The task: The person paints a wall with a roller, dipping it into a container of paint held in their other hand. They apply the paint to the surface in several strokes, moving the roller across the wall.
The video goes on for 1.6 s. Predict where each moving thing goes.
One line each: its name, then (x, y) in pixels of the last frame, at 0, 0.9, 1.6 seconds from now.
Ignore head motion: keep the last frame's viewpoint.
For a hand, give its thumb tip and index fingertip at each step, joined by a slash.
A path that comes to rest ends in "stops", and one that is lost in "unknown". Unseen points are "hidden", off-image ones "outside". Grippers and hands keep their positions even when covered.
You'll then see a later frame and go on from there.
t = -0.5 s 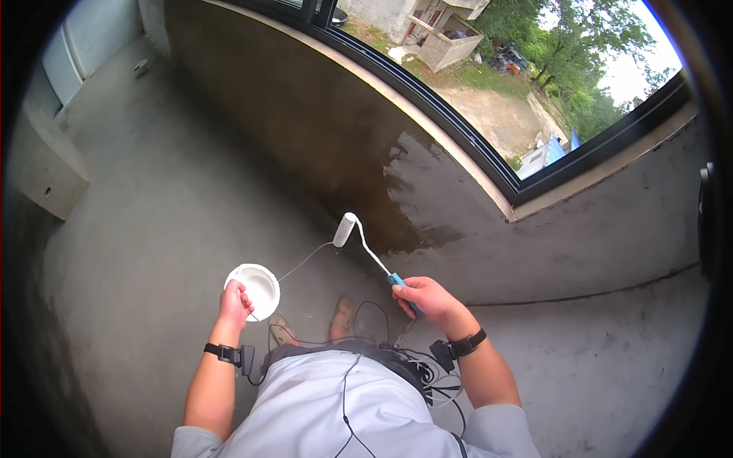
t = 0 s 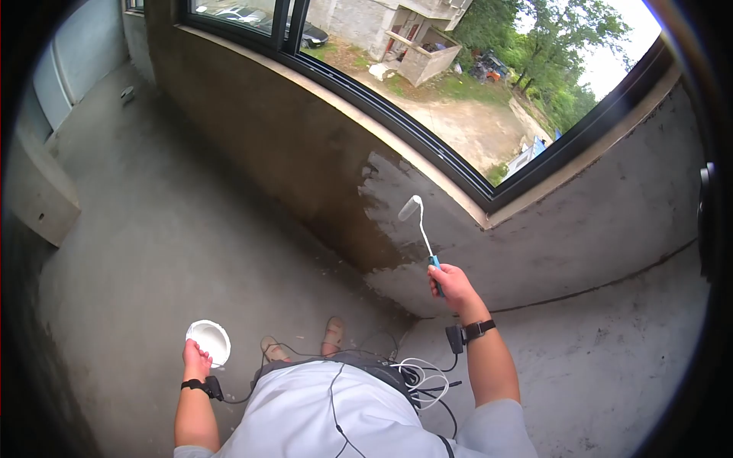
small paint roller with blue handle: (425, 238) (405, 220) (385, 197)
white plastic paint container: (208, 343) (214, 406) (215, 414)
left hand: (197, 341)/(198, 347) (192, 411)/(199, 415) (193, 414)/(198, 418)
right hand: (433, 269)/(433, 277) (412, 251)/(414, 259) (392, 225)/(395, 234)

